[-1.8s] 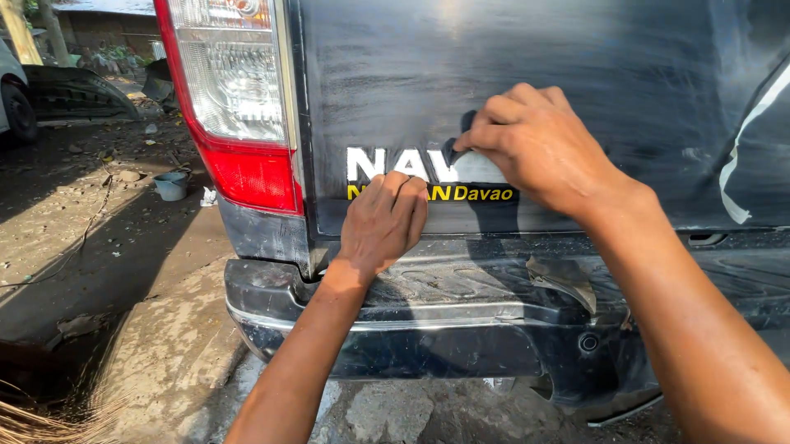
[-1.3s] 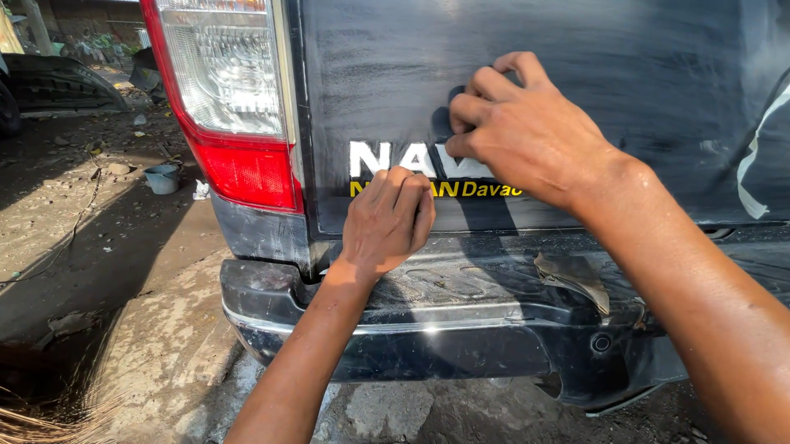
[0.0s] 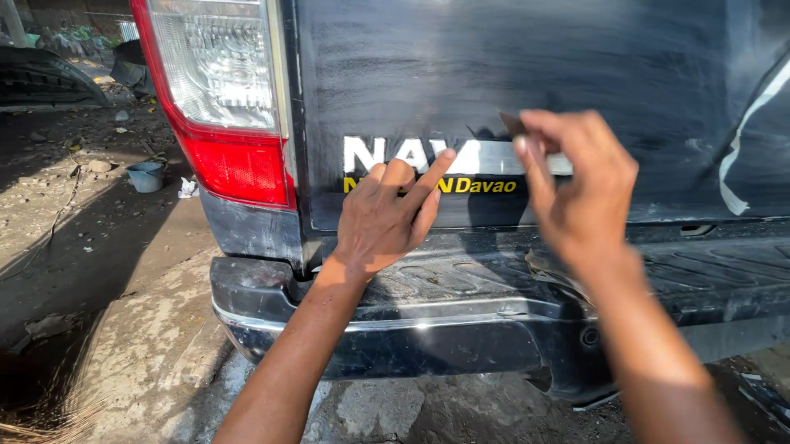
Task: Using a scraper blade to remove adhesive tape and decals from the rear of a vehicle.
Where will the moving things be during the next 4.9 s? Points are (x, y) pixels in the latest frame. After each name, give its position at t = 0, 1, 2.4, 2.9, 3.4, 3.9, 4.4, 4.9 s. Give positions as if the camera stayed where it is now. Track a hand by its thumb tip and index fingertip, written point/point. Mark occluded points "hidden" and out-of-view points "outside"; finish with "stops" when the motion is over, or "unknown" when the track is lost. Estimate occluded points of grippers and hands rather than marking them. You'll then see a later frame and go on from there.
small metal scraper blade: (517, 131) (517, 174) (476, 197) (463, 164) (468, 151) (471, 130) (461, 139) (492, 135)
left hand: (436, 193)/(451, 151) (479, 188)/(476, 131) (437, 158)/(426, 121) (424, 161)/(439, 127) (424, 161)/(437, 130) (383, 135)/(391, 108) (382, 131)/(390, 107) (400, 142)/(410, 115)
right hand: (514, 150)/(513, 128) (509, 178)/(524, 171) (469, 201)/(485, 194) (462, 170)/(475, 156) (474, 161)/(480, 143) (483, 139)/(478, 132) (496, 162)/(468, 135) (491, 144)/(486, 126)

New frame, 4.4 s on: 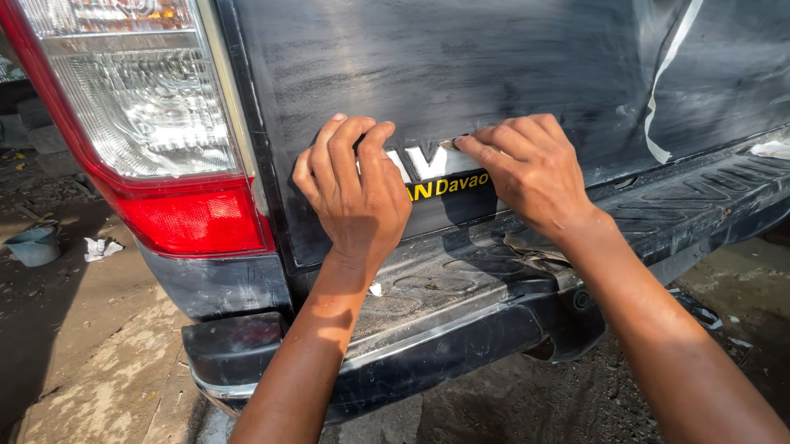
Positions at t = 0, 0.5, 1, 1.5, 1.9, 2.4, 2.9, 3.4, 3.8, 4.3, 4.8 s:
small metal scraper blade: (452, 144) (489, 136) (455, 163) (447, 161) (446, 158) (445, 159) (444, 164) (438, 170) (435, 176) (433, 180) (435, 183)
left hand: (377, 151)/(384, 125) (398, 159)/(405, 130) (424, 172)/(426, 143) (425, 174)/(428, 144) (424, 171)/(430, 145) (425, 173)/(431, 145) (412, 174)/(428, 146) (409, 169)/(424, 147) stops
right hand: (489, 161)/(461, 140) (489, 145)/(482, 128) (456, 169)/(459, 157) (448, 166)/(452, 156) (445, 167)/(447, 157) (442, 168)/(446, 157) (442, 171)/(444, 163) (436, 175)/(440, 167) (433, 182)/(437, 174) (428, 187)/(436, 180) (432, 192)/(438, 183)

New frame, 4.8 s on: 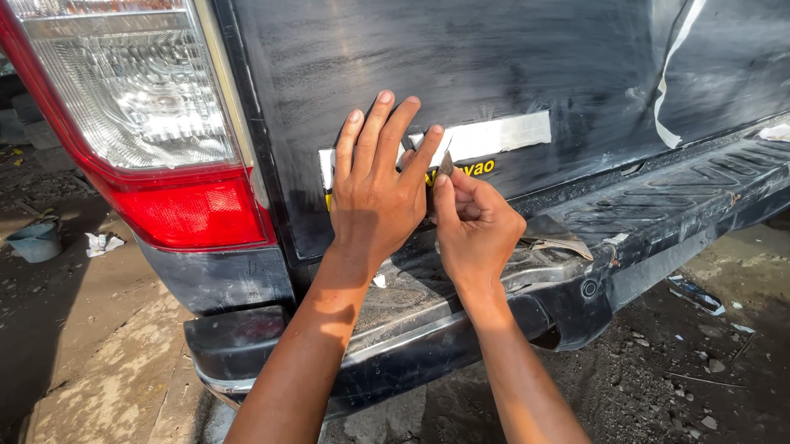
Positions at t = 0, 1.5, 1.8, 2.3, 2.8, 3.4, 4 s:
small metal scraper blade: (446, 168) (436, 165) (425, 182) (470, 126) (465, 132) (462, 128) (552, 142)
left hand: (414, 153)/(435, 128) (401, 151)/(427, 128) (404, 155)/(423, 130) (434, 164)/(424, 126) (428, 167)/(425, 125) (428, 167)/(425, 127) (442, 165)/(449, 115)
right hand: (442, 178)/(448, 168) (433, 172)/(433, 157) (422, 191)/(422, 180) (483, 136)/(479, 123) (477, 139)/(473, 127) (496, 142)/(469, 126) (553, 152)/(561, 143)

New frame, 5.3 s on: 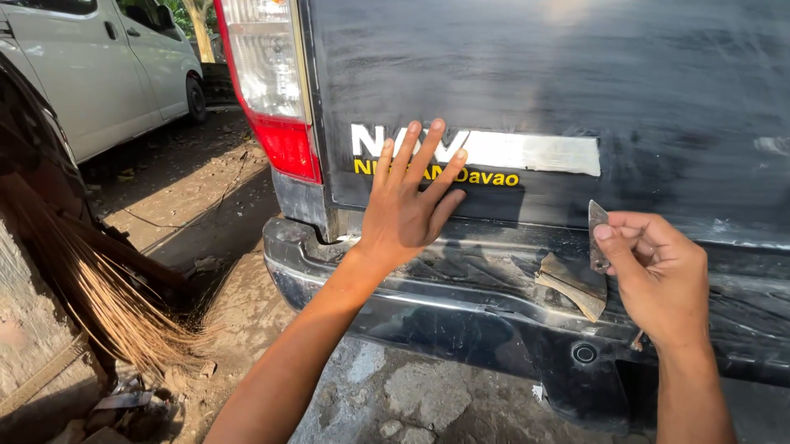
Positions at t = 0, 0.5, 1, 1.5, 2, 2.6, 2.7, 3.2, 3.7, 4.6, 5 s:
small metal scraper blade: (599, 232) (579, 237) (577, 238) (576, 244) (575, 244) (573, 244) (573, 246) (570, 246) (564, 246) (532, 127) (530, 124)
left hand: (461, 196)/(464, 153) (458, 134)/(448, 113) (454, 134)/(439, 121) (456, 142)/(469, 139) (536, 143)/(535, 133) (462, 142)/(475, 144) (448, 151)/(466, 144) (459, 178)/(441, 142) (453, 161)/(434, 138) (435, 164)/(427, 142) (458, 137)/(433, 124)
right hand: (600, 231)/(602, 220) (581, 235)/(583, 227) (576, 237)/(580, 230) (574, 242)/(579, 234) (576, 245)/(582, 238) (572, 241)/(577, 235) (571, 242)/(576, 236) (568, 242)/(574, 236) (562, 242)/(569, 236) (532, 126)/(537, 116) (529, 126)/(536, 119)

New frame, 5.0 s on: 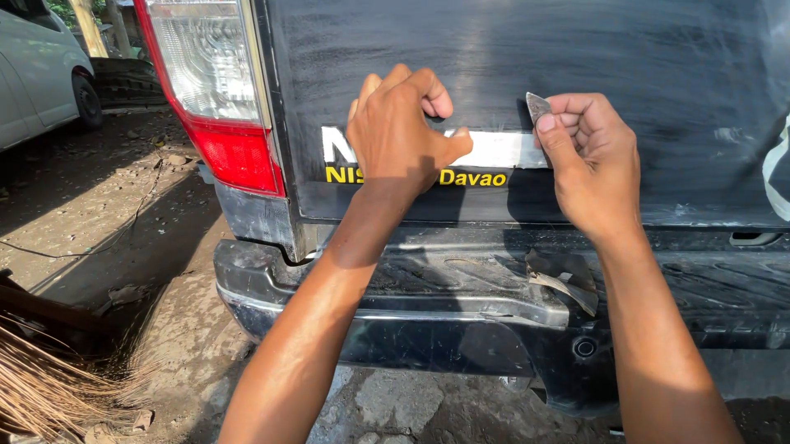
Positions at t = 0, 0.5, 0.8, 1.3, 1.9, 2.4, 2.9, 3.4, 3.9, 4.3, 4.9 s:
small metal scraper blade: (541, 116) (525, 123) (407, 213) (412, 212) (432, 148) (446, 145) stops
left hand: (463, 132)/(437, 118) (397, 190)/(392, 178) (381, 189)/(404, 179) (408, 211)/(409, 199) (427, 155)/(426, 136) (439, 154)/(443, 146) (437, 156)/(443, 150) (435, 163)/(436, 158) (435, 163)/(435, 167) (431, 172)/(444, 146) (433, 173)/(444, 148)
right hand: (541, 118)/(545, 110) (528, 126)/(532, 127) (422, 217)/(420, 203) (418, 235)/(426, 239) (409, 244)/(418, 248) (411, 249)/(419, 249) (403, 249)/(419, 255) (412, 254)/(421, 255) stops

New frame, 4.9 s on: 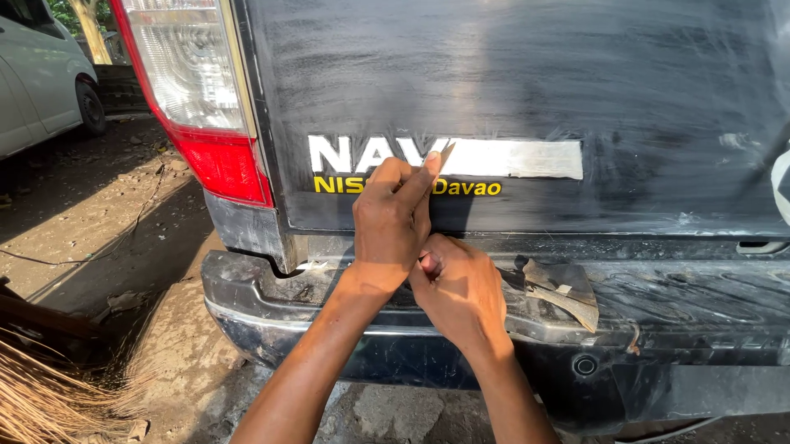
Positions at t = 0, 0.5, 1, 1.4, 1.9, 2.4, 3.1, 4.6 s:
small metal scraper blade: (444, 155) (441, 156) (442, 157) (439, 161) (427, 162) (443, 149) (429, 172) (464, 125)
left hand: (430, 179)/(440, 155) (425, 184)/(440, 146) (424, 187)/(438, 156) (420, 191)/(437, 156) (413, 176)/(415, 157) (428, 172)/(445, 144) (413, 194)/(421, 171) (431, 204)/(429, 160)
right hand: (413, 262)/(425, 264) (410, 266)/(422, 268) (412, 268)/(424, 268) (407, 266)/(420, 269) (403, 266)/(415, 265) (406, 267)/(419, 270) (401, 264)/(417, 265) (470, 119)/(467, 106)

